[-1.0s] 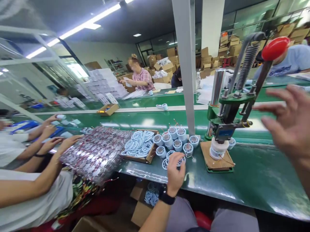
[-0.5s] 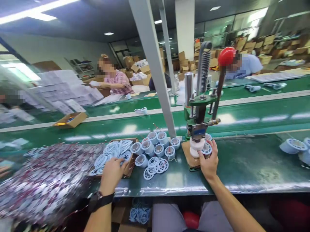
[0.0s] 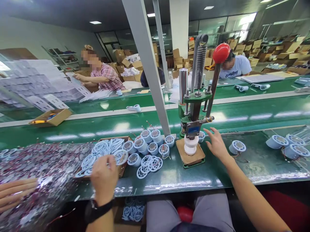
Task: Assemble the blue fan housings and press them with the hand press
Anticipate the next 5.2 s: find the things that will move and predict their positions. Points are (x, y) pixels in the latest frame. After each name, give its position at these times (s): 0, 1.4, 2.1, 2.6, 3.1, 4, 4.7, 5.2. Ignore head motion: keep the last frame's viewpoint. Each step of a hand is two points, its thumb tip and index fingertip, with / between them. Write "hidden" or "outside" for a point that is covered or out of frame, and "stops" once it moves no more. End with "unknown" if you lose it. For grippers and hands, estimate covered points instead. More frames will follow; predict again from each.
blue fan housing: (201, 136) (190, 179) (183, 179) (183, 179) (184, 179) (179, 180) (179, 180) (179, 188)
blue plastic grille ring: (120, 157) (173, 181) (135, 208) hidden hidden hidden hidden hidden
blue plastic grille ring: hidden hidden hidden (142, 173) (136, 181) (178, 178) (178, 178) (180, 188)
left hand: (115, 158)/(118, 161) (173, 190)/(168, 175) (137, 210)/(132, 199) (144, 175)/(140, 169) (135, 182)/(131, 171) (172, 189)/(178, 164) (179, 186)/(179, 169) (187, 204)/(166, 170)
right hand: (208, 140)/(204, 132) (191, 183)/(184, 175) (183, 182)/(178, 175) (183, 182)/(179, 174) (184, 183)/(179, 175) (179, 186)/(180, 166) (183, 187)/(182, 164) (181, 193)/(196, 179)

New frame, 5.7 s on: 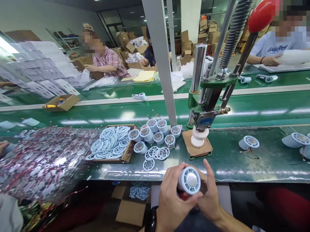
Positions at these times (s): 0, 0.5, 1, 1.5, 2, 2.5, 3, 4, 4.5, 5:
hand press lever with red knob: (251, 42) (251, 42) (257, 57) (307, 95) (246, 48) stops
blue fan housing: (189, 181) (188, 142) (198, 141) (198, 142) (200, 142) (222, 140) (233, 141) stops
blue fan housing: (170, 141) (170, 141) (170, 141) (170, 141) (171, 140) (184, 158) (181, 161) (185, 172) (185, 173) (188, 176)
blue plastic grille ring: (191, 180) (187, 141) hidden hidden hidden (222, 138) (234, 139) stops
blue plastic grille ring: hidden hidden hidden hidden hidden hidden (162, 158) (186, 169) (185, 170) (188, 173)
left hand: (201, 192)/(186, 165) (193, 146)/(188, 135) (204, 144)/(199, 130) (192, 145)/(189, 132) (172, 144)/(169, 133) (165, 158)/(163, 150) (164, 163)/(165, 163) (186, 174)/(180, 155) (188, 173)/(179, 162) (190, 179)/(184, 163)
right hand: (185, 190)/(205, 160) (298, 19)/(264, 30) outside/(261, 36) outside (197, 141)/(211, 128) (219, 138)/(221, 131) (182, 167)/(176, 159) (185, 175)/(190, 160) (185, 174)/(190, 159) (185, 178)/(188, 163)

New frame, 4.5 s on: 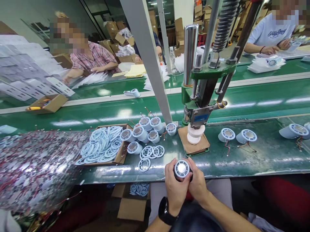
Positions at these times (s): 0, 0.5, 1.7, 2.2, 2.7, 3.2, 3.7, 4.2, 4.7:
hand press lever with red knob: (243, 34) (243, 34) (267, 26) outside (289, 61) (252, 16) stops
blue fan housing: (182, 171) (184, 175) (193, 138) (194, 138) (194, 138) (197, 138) (218, 136) (227, 142) (227, 142)
blue fan housing: (171, 129) (171, 129) (171, 129) (171, 129) (172, 133) (178, 150) (178, 150) (177, 157) (181, 166)
blue plastic grille ring: (182, 169) (185, 177) hidden hidden hidden hidden (219, 135) (229, 139) (229, 139)
blue plastic grille ring: hidden hidden hidden hidden hidden hidden (159, 156) (163, 167) (181, 165)
left hand: (184, 171)/(175, 160) (186, 178)/(180, 162) (197, 139)/(194, 127) (193, 139)/(189, 125) (173, 141)/(180, 134) (163, 152)/(167, 146) (159, 162)/(163, 159) (165, 169)/(162, 161) (179, 170)/(177, 154)

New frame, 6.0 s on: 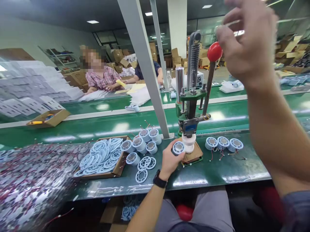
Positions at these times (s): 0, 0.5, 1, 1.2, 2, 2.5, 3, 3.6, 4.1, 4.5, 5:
hand press lever with red knob: (212, 68) (244, 100) (224, 75) (211, 69) (211, 69) (211, 69) (211, 69) (211, 69) (211, 69) (211, 69) hidden
blue fan housing: (178, 149) (187, 149) (184, 148) (184, 148) (206, 142) (210, 143) stops
blue fan housing: (155, 136) (155, 136) (155, 136) (155, 136) (157, 138) (169, 156) (179, 166) (183, 178) (178, 178) (175, 150) (188, 147)
blue plastic grille ring: (178, 148) hidden hidden hidden (207, 140) (211, 141) stops
blue plastic grille ring: hidden (149, 164) (149, 161) (146, 164) (172, 168) (172, 168) (172, 168) (183, 176) (177, 176) (176, 148) hidden
left hand: (183, 154)/(180, 143) (187, 154)/(182, 141) (148, 166)/(149, 161) (147, 166)/(149, 163) (151, 136)/(160, 132) (173, 158)/(167, 154) (160, 167)/(166, 162) (180, 184)/(180, 165) (176, 182)/(174, 164) (181, 155)/(178, 144) (180, 147)/(177, 136)
right hand: (219, 33)/(217, 15) (251, 86)/(227, 78) (221, 90)/(227, 52) (207, 113)/(225, 88) (206, 142)/(202, 137) (181, 167)/(172, 158) (178, 174)/(169, 167) (185, 184)/(181, 167) (177, 182)/(179, 163) (212, 92)/(210, 71) unknown

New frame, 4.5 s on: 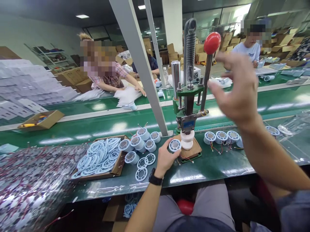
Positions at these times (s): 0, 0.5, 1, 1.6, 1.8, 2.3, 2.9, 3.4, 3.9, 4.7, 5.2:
blue fan housing: (174, 146) (187, 143) (187, 143) (191, 141) (202, 136) (213, 130) stops
blue fan housing: (150, 146) (150, 146) (160, 152) (171, 154) (171, 154) (171, 154) (179, 169) (177, 170) (175, 169) (177, 145) (185, 145)
blue plastic grille ring: (175, 145) hidden hidden hidden (203, 135) (213, 128) stops
blue plastic grille ring: (150, 159) (150, 159) (150, 159) (151, 161) (159, 167) (159, 167) (159, 168) (165, 167) (175, 168) (176, 143) hidden
left hand: (180, 152)/(177, 141) (179, 143)/(176, 133) (169, 159)/(170, 150) (153, 163)/(154, 155) (161, 168)/(158, 157) (156, 174)/(158, 160) (158, 175)/(161, 161) (169, 172)/(164, 158) (175, 175)/(171, 158) (184, 147)/(179, 139) (180, 150)/(176, 140)

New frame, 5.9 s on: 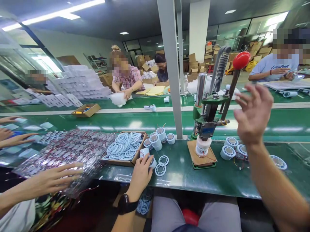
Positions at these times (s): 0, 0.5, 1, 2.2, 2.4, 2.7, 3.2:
blue fan housing: (202, 150) (207, 147) (228, 161) (241, 162) stops
blue fan housing: (152, 162) (180, 166) (185, 165) (186, 176) (185, 176) (199, 181) (199, 180)
blue plastic grille ring: hidden hidden (228, 160) (242, 161) stops
blue plastic grille ring: (164, 160) (164, 160) (164, 160) (189, 168) (188, 167) (180, 167) (181, 168)
left hand: (150, 165)/(155, 156) (180, 169)/(181, 158) (165, 162)/(166, 155) (185, 174)/(189, 164) (186, 172)/(186, 163) (177, 172)/(181, 157) (181, 172)/(179, 159)
right hand: (234, 109)/(251, 87) (201, 147)/(213, 137) (227, 163)/(223, 156) (183, 179)/(182, 165) (183, 179)/(181, 165) (199, 187)/(194, 174) (198, 185)/(195, 171)

